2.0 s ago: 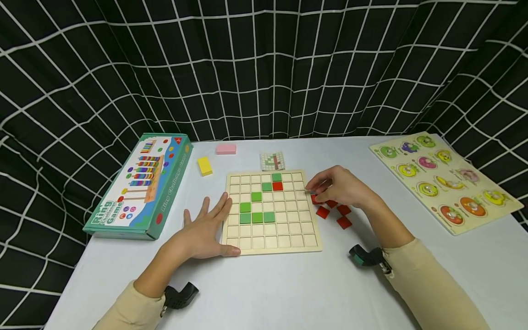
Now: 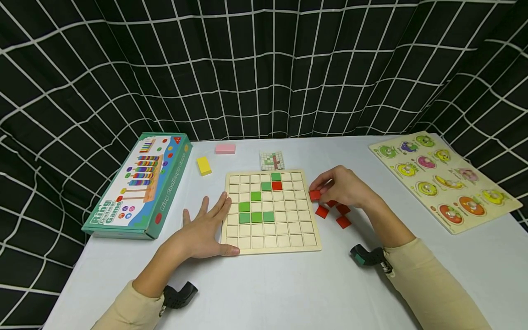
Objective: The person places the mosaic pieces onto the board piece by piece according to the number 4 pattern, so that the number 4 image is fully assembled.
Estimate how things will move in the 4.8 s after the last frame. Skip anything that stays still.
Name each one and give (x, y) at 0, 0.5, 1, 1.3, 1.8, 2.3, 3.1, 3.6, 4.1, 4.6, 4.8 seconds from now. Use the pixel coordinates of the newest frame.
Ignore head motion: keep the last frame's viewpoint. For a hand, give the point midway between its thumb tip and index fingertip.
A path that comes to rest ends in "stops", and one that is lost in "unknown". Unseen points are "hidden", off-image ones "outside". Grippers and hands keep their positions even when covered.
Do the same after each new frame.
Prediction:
red square mosaic tile: (315, 195) (307, 193) (292, 192) (287, 191) (281, 191) (279, 194) stops
right hand: (321, 195) (313, 194) (300, 193) (294, 192) (288, 194) (285, 195) (285, 197) (285, 195) (294, 190) (313, 185) (320, 184)

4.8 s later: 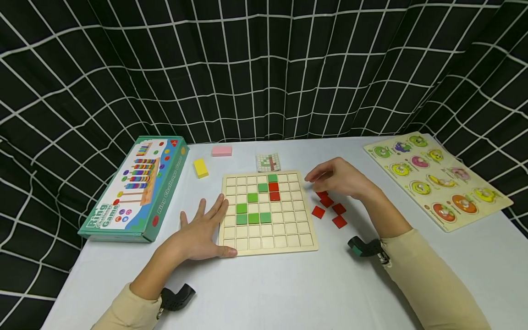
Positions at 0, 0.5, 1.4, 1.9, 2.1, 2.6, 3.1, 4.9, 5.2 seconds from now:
red square mosaic tile: (322, 193) (322, 193) (321, 192) (321, 190) (322, 189) (319, 186) (309, 186) (276, 205) (276, 206)
right hand: (315, 185) (326, 189) (329, 192) (327, 191) (327, 189) (323, 188) (314, 188) (282, 209) (282, 209)

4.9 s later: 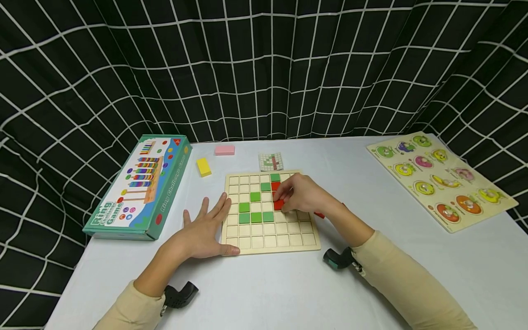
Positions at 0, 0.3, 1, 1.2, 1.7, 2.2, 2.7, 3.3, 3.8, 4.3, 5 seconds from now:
right hand: (285, 208) (285, 208) (290, 201) (295, 198) (309, 196) (323, 196) (330, 199) stops

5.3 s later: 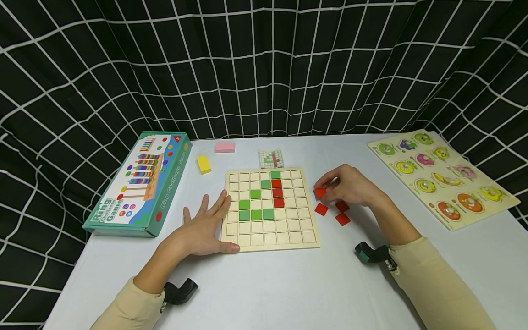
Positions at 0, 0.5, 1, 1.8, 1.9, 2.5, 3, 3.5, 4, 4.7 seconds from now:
red square mosaic tile: (320, 192) (310, 196) (295, 198) (282, 209) (281, 209) (280, 213) stops
right hand: (325, 194) (313, 197) (301, 200) (289, 212) (288, 212) (287, 217) (287, 216) (296, 210) (312, 205) (327, 211)

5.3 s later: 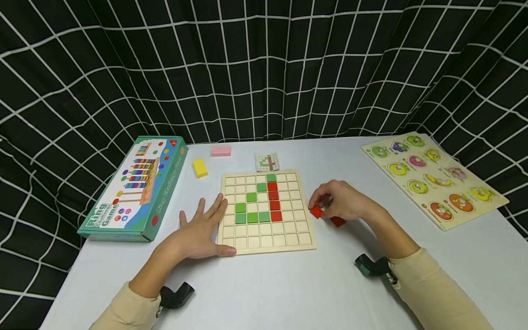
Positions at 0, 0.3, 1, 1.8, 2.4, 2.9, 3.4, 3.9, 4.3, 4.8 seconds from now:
red square mosaic tile: (316, 212) (316, 211) (316, 207) (307, 208) (295, 211) (284, 219) (279, 225) stops
right hand: (322, 214) (321, 214) (321, 208) (311, 208) (300, 213) (291, 223) (286, 229) (285, 230) (284, 231) (287, 226)

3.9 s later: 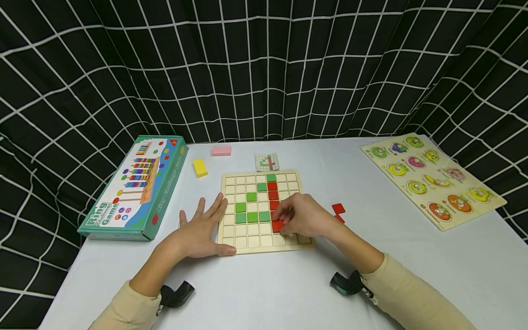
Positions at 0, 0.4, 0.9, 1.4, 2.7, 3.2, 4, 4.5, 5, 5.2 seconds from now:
right hand: (285, 230) (284, 230) (287, 226) (296, 219) (335, 209) (342, 209) (343, 209) (342, 206) (338, 205) (336, 205)

